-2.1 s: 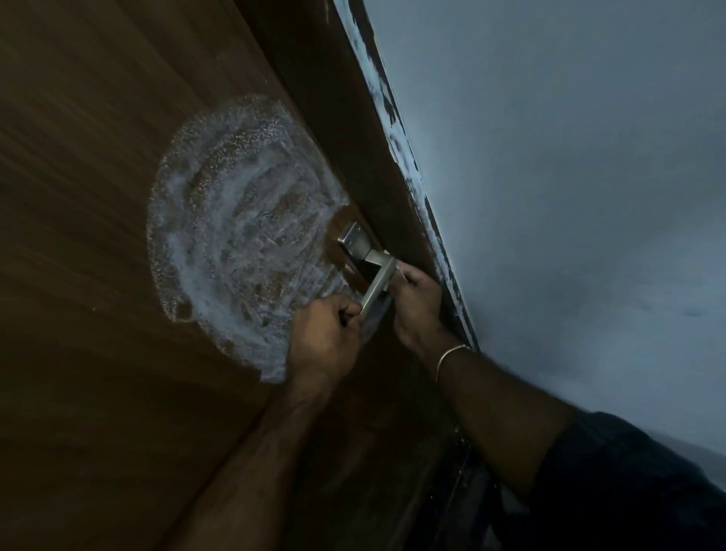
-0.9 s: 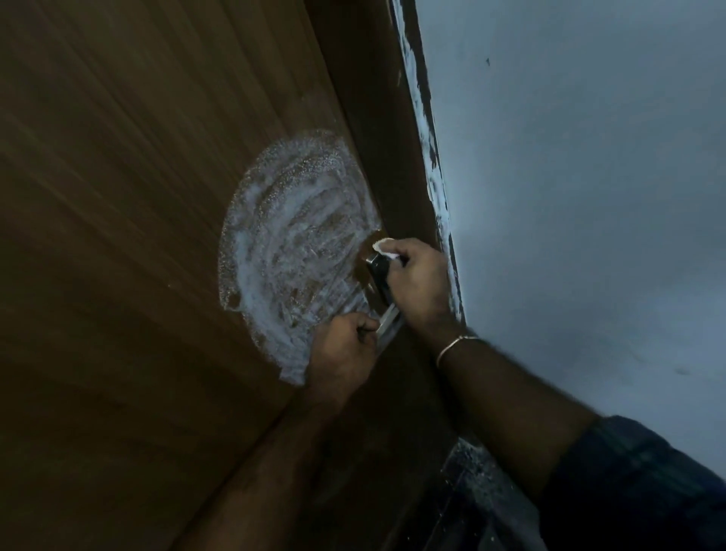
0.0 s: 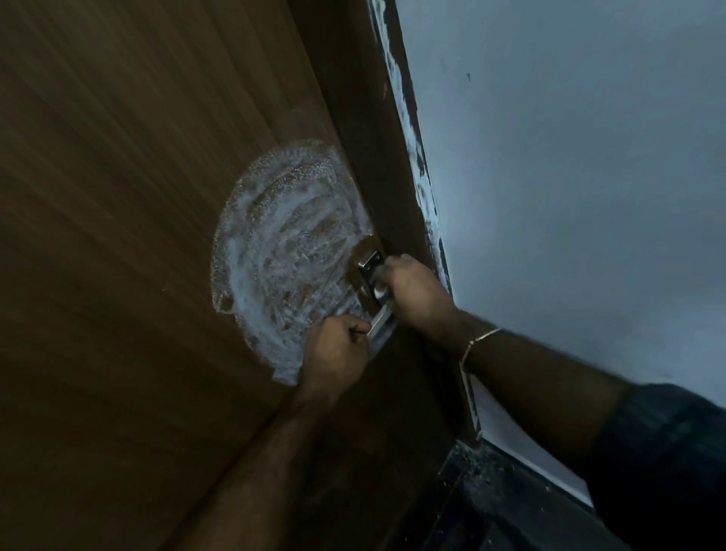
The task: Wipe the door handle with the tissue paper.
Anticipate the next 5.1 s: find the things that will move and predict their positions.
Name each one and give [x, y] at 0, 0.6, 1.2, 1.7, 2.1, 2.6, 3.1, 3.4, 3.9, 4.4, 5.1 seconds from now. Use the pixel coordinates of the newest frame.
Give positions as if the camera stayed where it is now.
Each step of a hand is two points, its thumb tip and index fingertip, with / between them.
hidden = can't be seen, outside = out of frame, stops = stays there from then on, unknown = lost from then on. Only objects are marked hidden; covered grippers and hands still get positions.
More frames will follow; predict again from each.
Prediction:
white tissue paper: [380, 289] [376, 328] [399, 311] [388, 312] [380, 313] [390, 299] [363, 303] [374, 319] [361, 314] [370, 334] [357, 274]
left hand: [359, 336]/[372, 327] [366, 331]/[374, 324] [362, 333]/[370, 320] [362, 335]/[371, 321] [362, 337]/[374, 322] [370, 295]/[375, 289] [347, 302]/[330, 285] [349, 293]/[367, 300] [322, 300]/[332, 292] [324, 273]/[320, 261] [331, 254]/[321, 247]
right hand: [394, 287]/[379, 283] [384, 330]/[382, 319] [398, 308]/[398, 295] [392, 307]/[392, 293] [381, 320]/[383, 310] [396, 292]/[384, 282] [380, 309]/[381, 277] [372, 318]/[366, 307] [427, 284]/[410, 295] [368, 322]/[348, 274] [359, 270]/[346, 227]

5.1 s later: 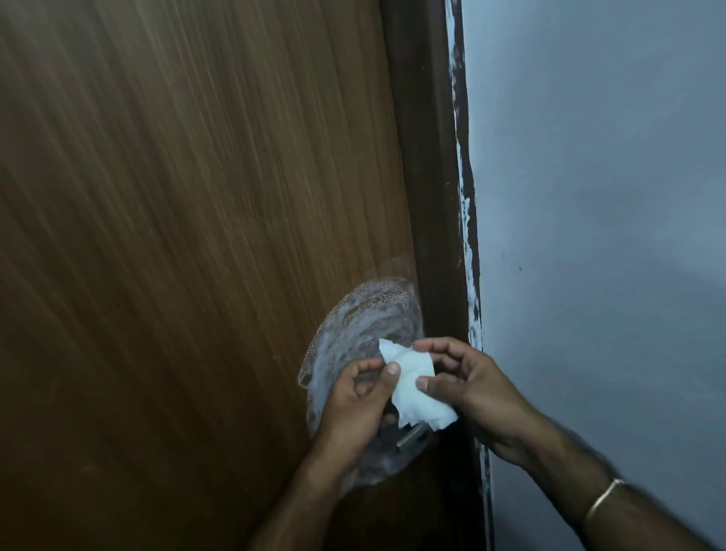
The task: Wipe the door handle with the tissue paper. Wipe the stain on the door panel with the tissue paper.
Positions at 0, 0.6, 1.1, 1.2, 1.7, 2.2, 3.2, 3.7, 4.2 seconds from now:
white tissue paper: [414, 386] [413, 403] [411, 370] [413, 361] [414, 263] [385, 277] [372, 280] [369, 294] [340, 308]
left hand: [398, 365]/[390, 357] [408, 395]/[406, 368] [399, 358]/[398, 360] [399, 345]/[402, 350] [346, 270]/[350, 225] [334, 270]/[344, 227] [308, 288]/[316, 246] [294, 308]/[299, 263] [279, 312]/[260, 266]
right hand: [417, 383]/[413, 348] [416, 396]/[408, 376] [410, 362]/[403, 357] [412, 348]/[405, 346] [420, 271]/[415, 265] [363, 307]/[384, 265] [342, 317]/[371, 271] [346, 329]/[370, 283] [313, 353]/[338, 300]

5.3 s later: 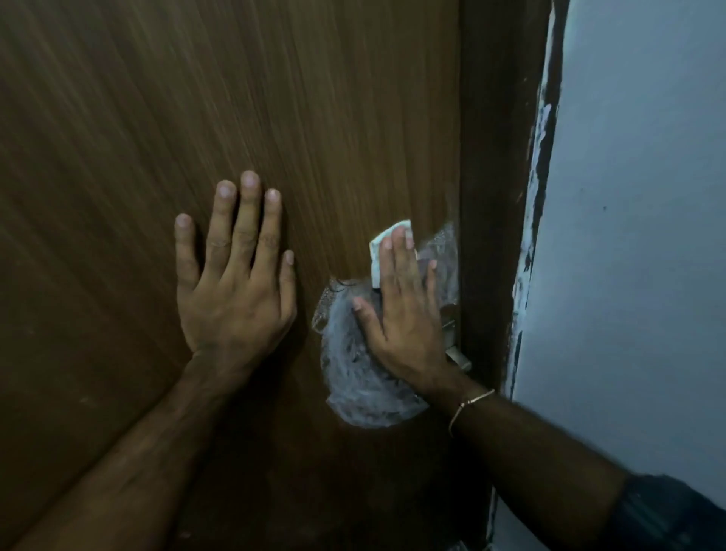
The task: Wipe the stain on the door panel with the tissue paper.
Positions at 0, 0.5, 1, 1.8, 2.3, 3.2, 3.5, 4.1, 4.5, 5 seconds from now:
white tissue paper: [390, 250] [433, 243] [439, 237] [345, 261] [329, 295] [387, 268] [394, 267] [436, 242] [438, 274] [440, 264]
left hand: [281, 252]/[261, 193] [281, 249]/[258, 190] [281, 251]/[259, 191] [277, 266]/[259, 212] [267, 287]/[252, 237] [264, 293]/[249, 243] [265, 295]/[250, 244] [262, 295]/[246, 246] [263, 294]/[246, 245] [267, 295]/[253, 244]
right hand: [359, 293]/[392, 239] [399, 274]/[440, 229] [396, 262]/[444, 221] [308, 312]/[342, 250] [302, 350]/[327, 287] [357, 309]/[391, 254] [365, 313]/[398, 255] [394, 276]/[440, 227] [401, 303]/[444, 259] [402, 287]/[444, 247]

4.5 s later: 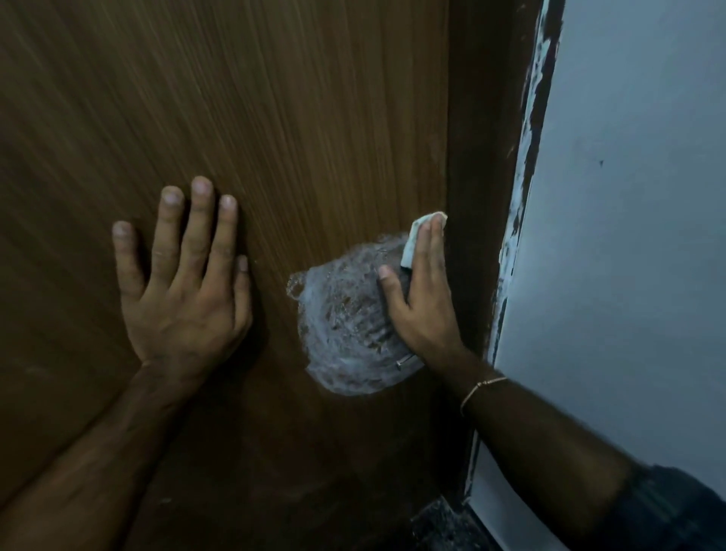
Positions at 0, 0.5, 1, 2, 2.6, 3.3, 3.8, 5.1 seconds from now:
white tissue paper: [422, 237] [423, 227] [382, 247] [328, 260] [298, 295] [356, 246] [413, 255] [426, 113]
right hand: [382, 269]/[429, 222] [382, 251]/[428, 209] [356, 286]/[388, 229] [304, 313]/[329, 248] [281, 357]/[294, 286] [323, 299]/[360, 235] [378, 289]/[420, 237] [381, 144]/[433, 98]

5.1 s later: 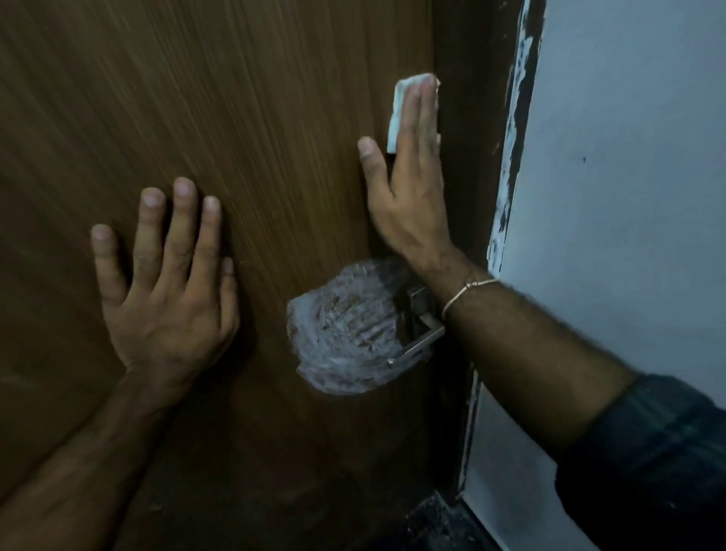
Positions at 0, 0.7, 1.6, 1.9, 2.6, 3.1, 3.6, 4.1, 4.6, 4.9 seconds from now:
white tissue paper: [412, 110] [395, 255] [342, 269] [336, 280] [291, 309] [319, 322] [305, 331] [339, 320] [356, 297] [359, 303]
left hand: [215, 260]/[186, 206] [218, 260]/[193, 200] [221, 275]/[200, 220] [218, 294]/[197, 242] [227, 313]/[202, 265] [232, 340]/[212, 296] [242, 353]/[215, 303] [246, 353]/[231, 301] stops
right hand: [367, 142]/[418, 96] [359, 275]/[404, 237] [303, 318]/[340, 259] [299, 327]/[337, 267] [262, 372]/[285, 305] [297, 372]/[319, 310] [266, 382]/[304, 319] [295, 348]/[349, 299] [326, 337]/[363, 279] [331, 339]/[368, 284]

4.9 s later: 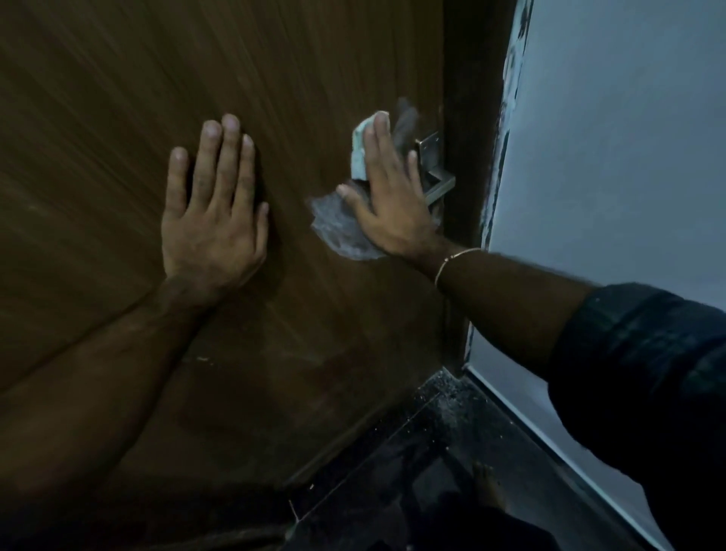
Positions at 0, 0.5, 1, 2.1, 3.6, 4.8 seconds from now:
white tissue paper: [369, 143] [386, 116] [415, 112] [356, 132] [336, 224] [354, 253]
right hand: [343, 184]/[377, 123] [344, 159]/[392, 100] [373, 132]/[425, 91] [318, 180]/[359, 116] [297, 258]/[339, 206] [320, 261]/[366, 236]

